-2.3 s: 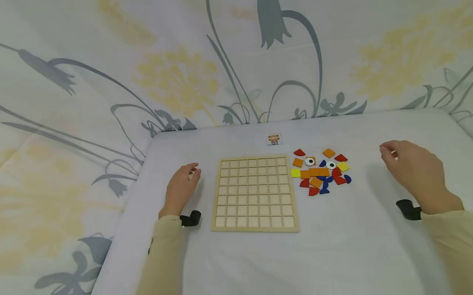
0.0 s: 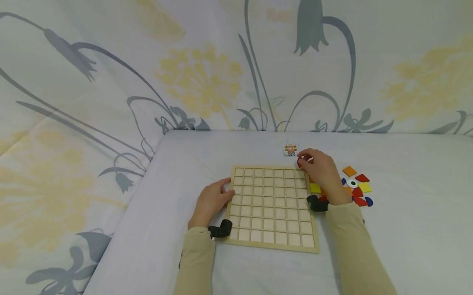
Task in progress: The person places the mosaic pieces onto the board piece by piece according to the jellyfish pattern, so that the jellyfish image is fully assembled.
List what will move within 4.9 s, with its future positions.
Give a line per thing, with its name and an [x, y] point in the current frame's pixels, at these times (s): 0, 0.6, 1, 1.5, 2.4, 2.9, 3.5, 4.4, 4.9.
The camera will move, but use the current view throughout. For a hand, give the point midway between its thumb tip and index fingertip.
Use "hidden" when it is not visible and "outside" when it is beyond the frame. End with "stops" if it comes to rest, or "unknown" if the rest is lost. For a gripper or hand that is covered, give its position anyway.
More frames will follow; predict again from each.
red quarter-circle tile: [301, 162] [259, 175] [249, 179] stops
orange square tile: [350, 171] [350, 171] [350, 171] [350, 171] [350, 171] [350, 171] [348, 170] [347, 169] [306, 167]
right hand: [299, 159] [262, 172] [253, 176] [252, 179] [281, 171] [311, 163] [353, 165] [350, 165] [310, 164]

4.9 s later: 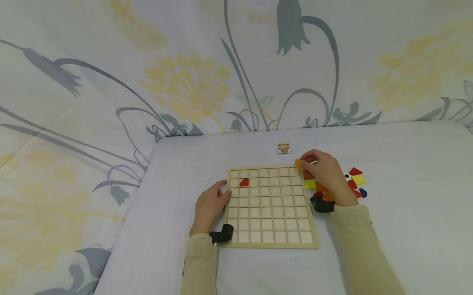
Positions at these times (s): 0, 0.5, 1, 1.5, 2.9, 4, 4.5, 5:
orange square tile: [299, 164] [274, 173] [257, 180] stops
orange square tile: hidden hidden hidden hidden hidden [318, 171] [317, 170] [296, 173]
right hand: [302, 161] [276, 171] [260, 177] [257, 179] [293, 171] [319, 172] [317, 167] [297, 169]

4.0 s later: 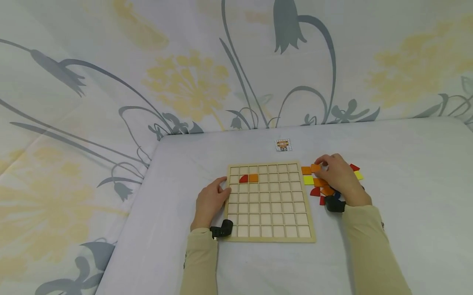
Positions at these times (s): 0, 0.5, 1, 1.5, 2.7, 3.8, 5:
orange square tile: [316, 168] [315, 167] [294, 170] [274, 177] [262, 178] stops
right hand: [317, 169] [315, 164] [295, 166] [274, 173] [266, 176] [290, 164] [306, 170]

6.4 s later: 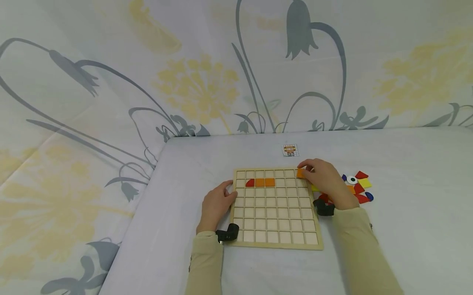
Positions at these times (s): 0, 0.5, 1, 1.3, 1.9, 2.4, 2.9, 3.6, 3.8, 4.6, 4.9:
orange square tile: [301, 173] [287, 177] [280, 182] stops
red quarter-circle tile: [361, 175] [361, 175] [361, 175] [361, 175] [361, 175] [361, 175] [361, 175] [359, 173] [357, 166] [335, 166] [324, 167]
right hand: [302, 170] [287, 174] [281, 178] [282, 179] [298, 170] [329, 166] [354, 170] [355, 174] [353, 167] [331, 165] [322, 166]

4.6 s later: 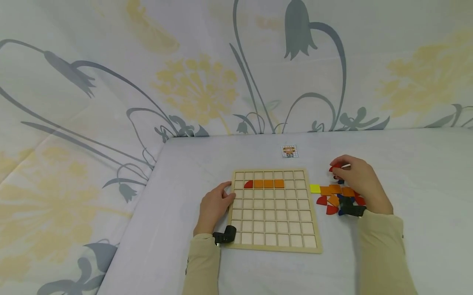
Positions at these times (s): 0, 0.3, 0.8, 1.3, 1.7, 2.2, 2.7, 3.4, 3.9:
red quarter-circle tile: [335, 168] [324, 168] [304, 172] [292, 179] [289, 183] stops
right hand: [331, 166] [321, 167] [301, 171] [291, 177] [289, 179] [289, 180] [293, 173] [330, 176] [364, 183]

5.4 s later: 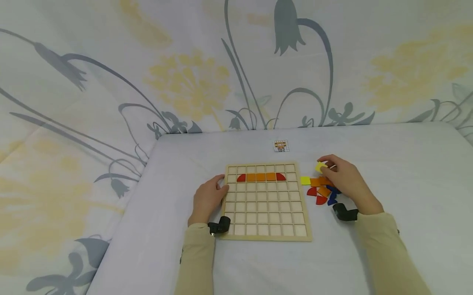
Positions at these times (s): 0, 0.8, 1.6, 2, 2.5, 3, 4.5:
yellow square tile: [321, 167] [273, 174] [246, 185] stops
right hand: [321, 165] [273, 173] [248, 182] [246, 184] [247, 184] [259, 176] [322, 168]

